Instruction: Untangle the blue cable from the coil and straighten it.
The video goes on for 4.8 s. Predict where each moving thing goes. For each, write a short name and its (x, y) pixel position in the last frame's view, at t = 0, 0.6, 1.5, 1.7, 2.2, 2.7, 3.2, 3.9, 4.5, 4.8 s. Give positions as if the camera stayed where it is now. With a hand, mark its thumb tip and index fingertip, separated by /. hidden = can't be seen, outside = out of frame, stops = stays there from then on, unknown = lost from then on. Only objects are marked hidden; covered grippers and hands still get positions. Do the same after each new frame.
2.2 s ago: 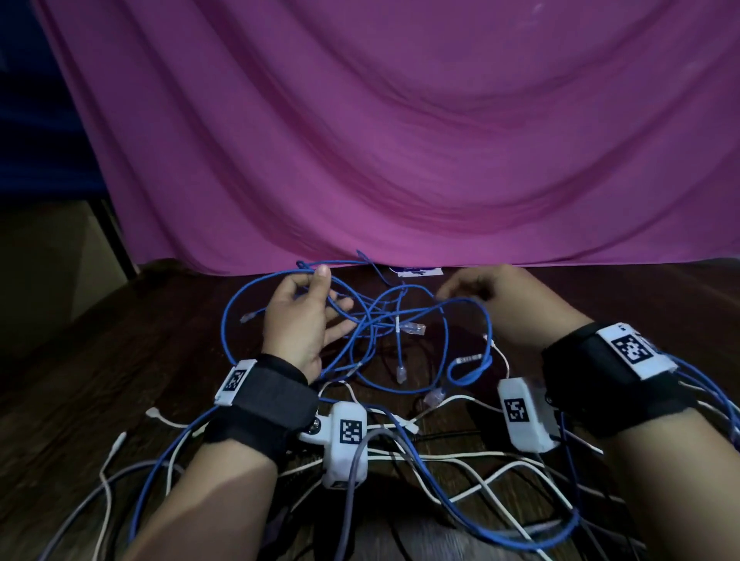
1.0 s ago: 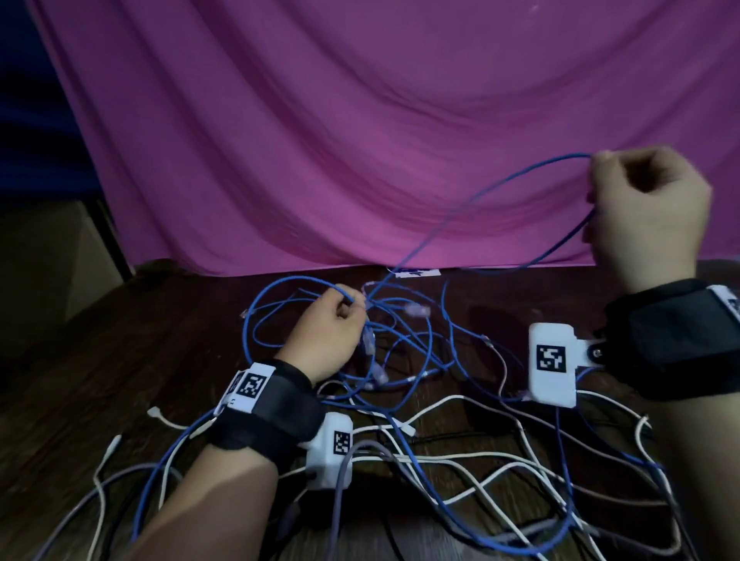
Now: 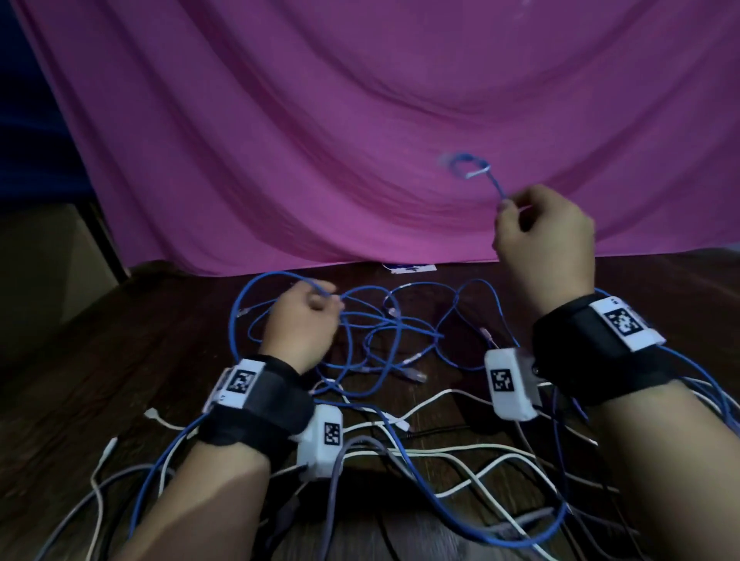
blue ethernet cable: (457, 295) (468, 324) (455, 169) (394, 177) (317, 264) (318, 408) (465, 412) (452, 407) (435, 422) (438, 426)
blue ethernet cable: (370, 324) (366, 330) (360, 339) stops
blue ethernet cable: (257, 283) (289, 314) stops
left hand: (336, 298)/(337, 294) (456, 286)/(445, 297) (344, 170)/(343, 147) (254, 175)/(262, 170) (46, 223)/(18, 232) outside (268, 335)/(283, 348) (443, 322)/(429, 326) (414, 325)/(421, 312) (407, 321)/(410, 314)
right hand: (507, 202)/(504, 212) (513, 242)/(514, 249) (604, 187)/(597, 175) (590, 193)/(570, 186) (573, 245)/(579, 258) (671, 371)/(691, 383) (516, 384)/(500, 384) (455, 310)/(456, 324) (446, 302)/(442, 310) (439, 306)/(441, 318)

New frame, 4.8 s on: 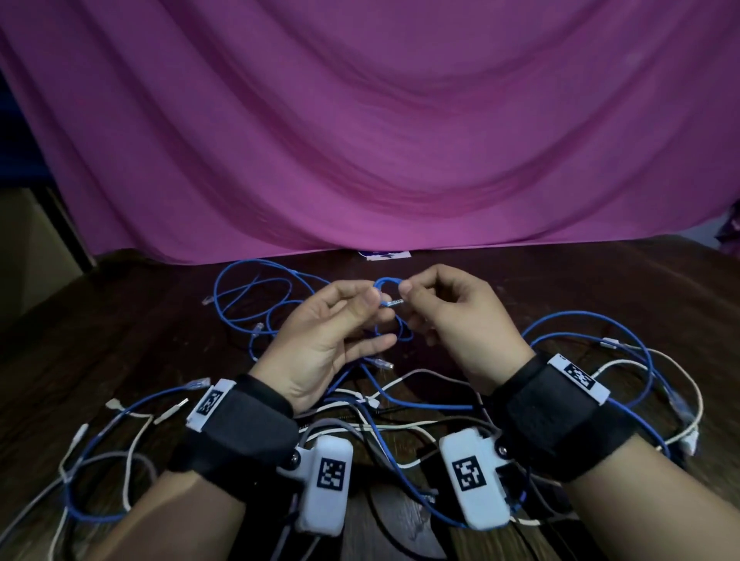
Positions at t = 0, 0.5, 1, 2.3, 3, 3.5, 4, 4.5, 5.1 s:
blue ethernet cable: (405, 401) (392, 404) (382, 408) (471, 388) (434, 385) stops
blue ethernet cable: (334, 323) (334, 323) (334, 323) (334, 323) (334, 323) (373, 281) (387, 271) (366, 274) (363, 302)
blue ethernet cable: (257, 291) (257, 291) (257, 291) (257, 291) (257, 291) (288, 273) (300, 265) (318, 257) (301, 278)
left hand: (372, 300)/(377, 294) (373, 306)/(359, 307) (342, 284)/(342, 295) (240, 475)/(251, 429) (291, 437)/(305, 368) (286, 437)/(311, 374) (322, 359)/(319, 342) (269, 254)/(286, 253) (304, 286)/(312, 292)
right hand: (405, 286)/(407, 298) (393, 294)/(395, 296) (389, 309)/(393, 316) (690, 380)/(708, 415) (394, 362)/(362, 345) (417, 281)/(421, 276) (426, 247)/(423, 254) (431, 277)/(429, 265) (424, 281)/(424, 285)

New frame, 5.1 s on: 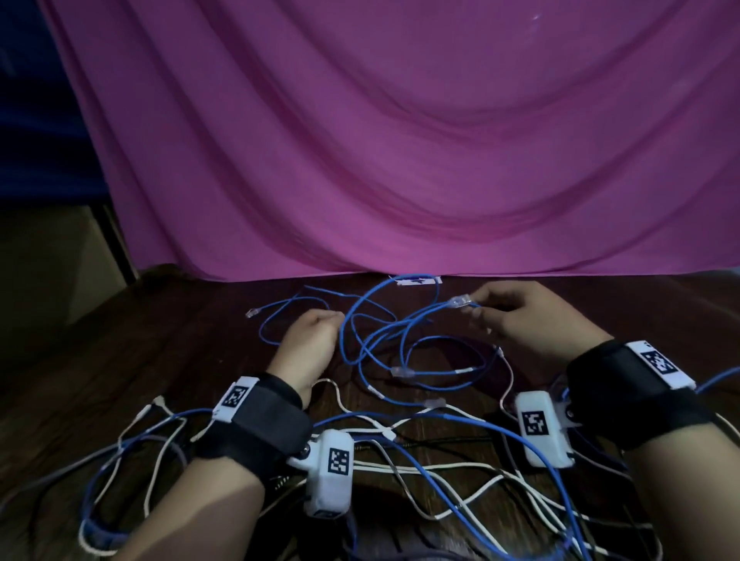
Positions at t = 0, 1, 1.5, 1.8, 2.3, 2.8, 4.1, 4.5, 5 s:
blue ethernet cable: (399, 330) (378, 260) (419, 335) (413, 372) (409, 347) (395, 301) (418, 323) (423, 338) (419, 342)
blue ethernet cable: (347, 307) (282, 335) stops
left hand: (344, 312)/(351, 318) (249, 194)/(221, 174) (372, 264)/(384, 242) (407, 301)/(411, 314) (320, 253)/(322, 280) (366, 261)/(402, 308) (378, 295)/(385, 316) (405, 307)/(404, 322) (410, 316)/(409, 322)
right hand: (465, 312)/(466, 317) (473, 300)/(472, 301) (424, 283)/(424, 293) (402, 316)/(407, 331) (444, 288)/(448, 298) (446, 277)/(438, 270) (434, 288)/(439, 288) (408, 298)/(410, 292) (409, 292)/(410, 289)

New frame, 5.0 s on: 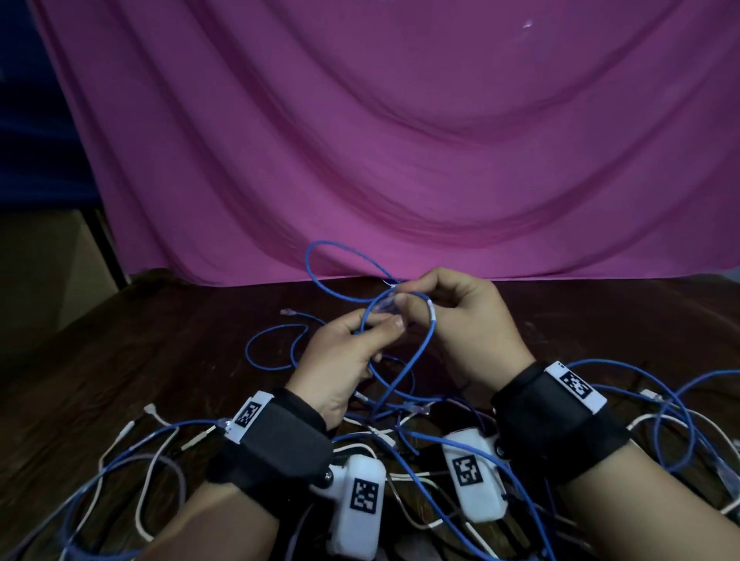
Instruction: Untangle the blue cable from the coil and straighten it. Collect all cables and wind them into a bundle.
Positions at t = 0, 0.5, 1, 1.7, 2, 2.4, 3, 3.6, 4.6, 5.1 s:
blue ethernet cable: (410, 347) (400, 326) (375, 342) (515, 200) (527, 210) (462, 376) (464, 214) (437, 248) (350, 437) (350, 437)
blue ethernet cable: (275, 341) (275, 341) (275, 341) (275, 341) (275, 341) (275, 341) (275, 341) (275, 341) (275, 341) (239, 392)
left hand: (401, 321)/(400, 327) (344, 308)/(325, 310) (343, 289)/(332, 287) (376, 298)/(373, 314) (358, 271)/(364, 300) (444, 245)/(445, 256) (303, 267)/(287, 285) (227, 270)/(198, 284) (130, 387)/(119, 452) (250, 405)/(244, 397)
right hand: (399, 298)/(401, 294) (481, 286)/(483, 274) (423, 286)/(432, 307) outside outside (437, 211)/(456, 215) (667, 143)/(672, 148) (685, 217)/(702, 232) (594, 405)/(653, 415) (449, 376)/(473, 343)

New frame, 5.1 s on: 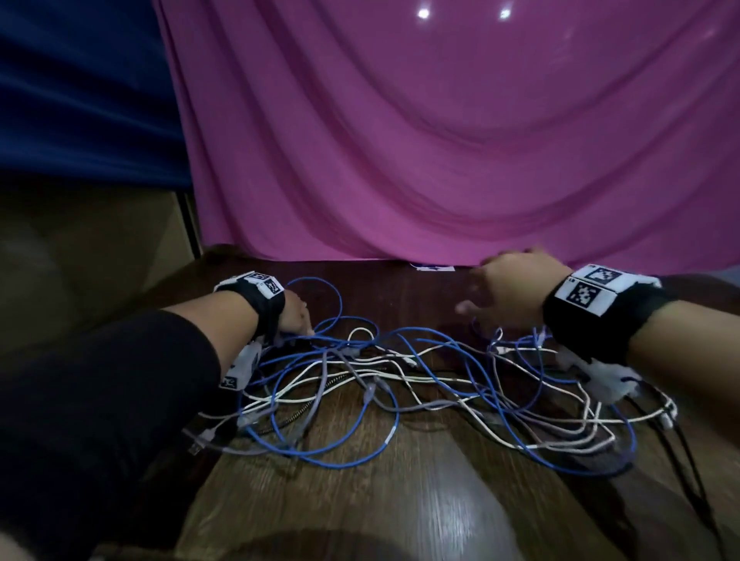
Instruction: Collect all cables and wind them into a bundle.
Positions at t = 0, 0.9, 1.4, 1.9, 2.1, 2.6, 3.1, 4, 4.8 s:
blue ethernet cable: (318, 303) (387, 191) (411, 231) (404, 240) (403, 241) (441, 214) (438, 172) (381, 194) (420, 289)
left hand: (310, 333)/(304, 331) (352, 180)/(350, 194) (393, 234)/(387, 226) (274, 258)/(282, 267) (267, 234)/(269, 243) (406, 178)/(411, 182) (322, 196)/(330, 207) (234, 94)/(268, 109) (268, 239)/(280, 243)
right hand: (458, 306)/(477, 289) (424, 247)/(424, 257) (441, 241)/(442, 258) (538, 234)/(529, 230) (545, 222)/(533, 223) (417, 245)/(425, 221) (475, 219)/(470, 245) (455, 265)/(468, 280) (577, 219)/(570, 204)

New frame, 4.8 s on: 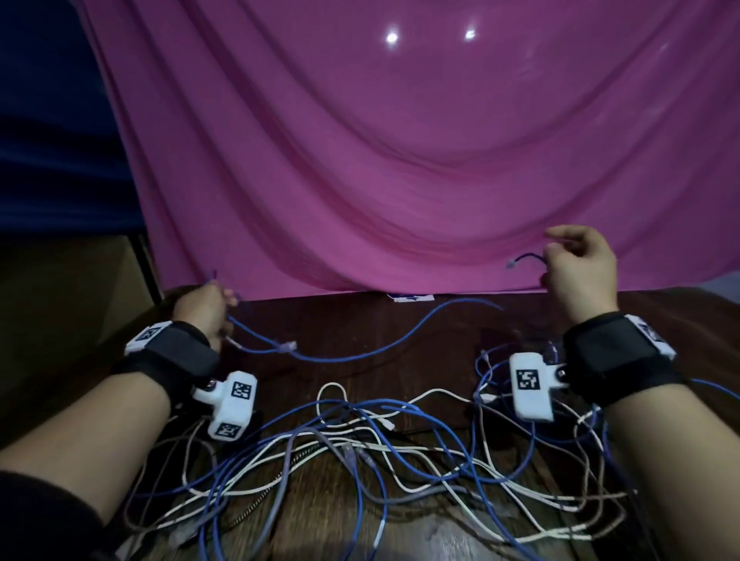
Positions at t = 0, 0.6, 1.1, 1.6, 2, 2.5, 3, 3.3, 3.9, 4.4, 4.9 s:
blue ethernet cable: (358, 405) (358, 405) (358, 405) (358, 405) (358, 405) (358, 405) (358, 405) (358, 405) (338, 526) (330, 346) (329, 336)
blue ethernet cable: (387, 345) (375, 371) (381, 307) (376, 353) (361, 345) (360, 352) (364, 352) (362, 366) (370, 362) (391, 321) (420, 340)
left hand: (218, 290)/(232, 294) (317, 287)/(324, 313) (303, 319)/(314, 326) (352, 318)/(352, 316) (329, 298)/(343, 304) (337, 321)/(349, 327) (378, 395)/(351, 421) (361, 496)/(344, 483) outside/(302, 523) (304, 281)/(302, 298) (289, 242)/(289, 245)
right hand: (555, 251)/(547, 235) (421, 271)/(422, 232) (399, 310)/(407, 321) (395, 321)/(386, 269) (359, 319)/(357, 327) (381, 313)/(382, 325) (364, 325)/(363, 331) (355, 332)/(358, 341) (362, 324)/(371, 333) (381, 281)/(381, 288) (398, 294)/(404, 304)

